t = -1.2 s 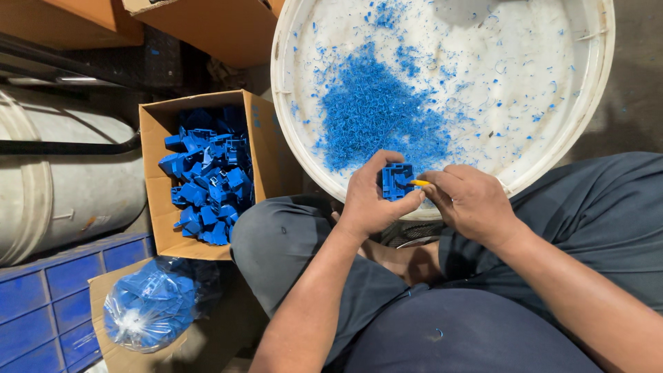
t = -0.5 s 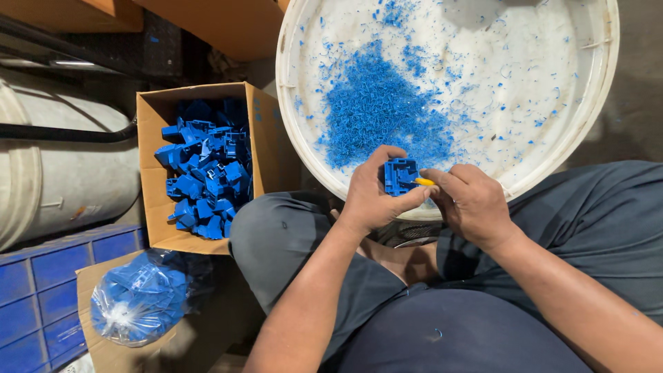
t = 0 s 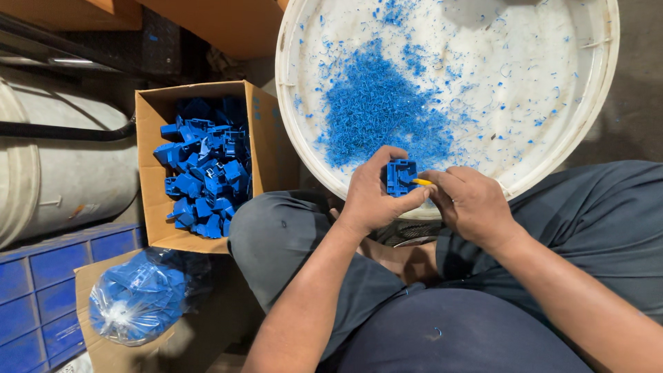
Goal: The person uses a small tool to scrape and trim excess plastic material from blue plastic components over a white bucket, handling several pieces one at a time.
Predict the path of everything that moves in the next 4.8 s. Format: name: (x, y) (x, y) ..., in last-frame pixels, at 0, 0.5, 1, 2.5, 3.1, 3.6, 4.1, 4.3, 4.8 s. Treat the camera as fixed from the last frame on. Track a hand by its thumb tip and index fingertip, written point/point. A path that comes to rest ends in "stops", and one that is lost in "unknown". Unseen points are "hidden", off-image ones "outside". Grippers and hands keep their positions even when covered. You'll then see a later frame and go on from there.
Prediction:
yellow-handled trimming knife: (423, 182) (420, 191) (418, 196) (419, 197) (418, 198) (418, 198) (415, 197) (415, 197) (421, 191)
left hand: (429, 192)/(407, 161) (421, 202)/(413, 168) (416, 207)/(412, 174) (413, 215)/(413, 177) (413, 215)/(413, 178) (413, 215)/(413, 178) (415, 213)/(414, 176) (418, 210)/(414, 175) (418, 206)/(408, 170)
right hand: (429, 191)/(422, 176) (426, 196)/(420, 192) (424, 205)/(421, 192) (423, 205)/(426, 189) (422, 204)/(426, 190) (422, 204)/(425, 190) (422, 204)/(426, 189) (423, 204)/(424, 189) (426, 196)/(422, 190)

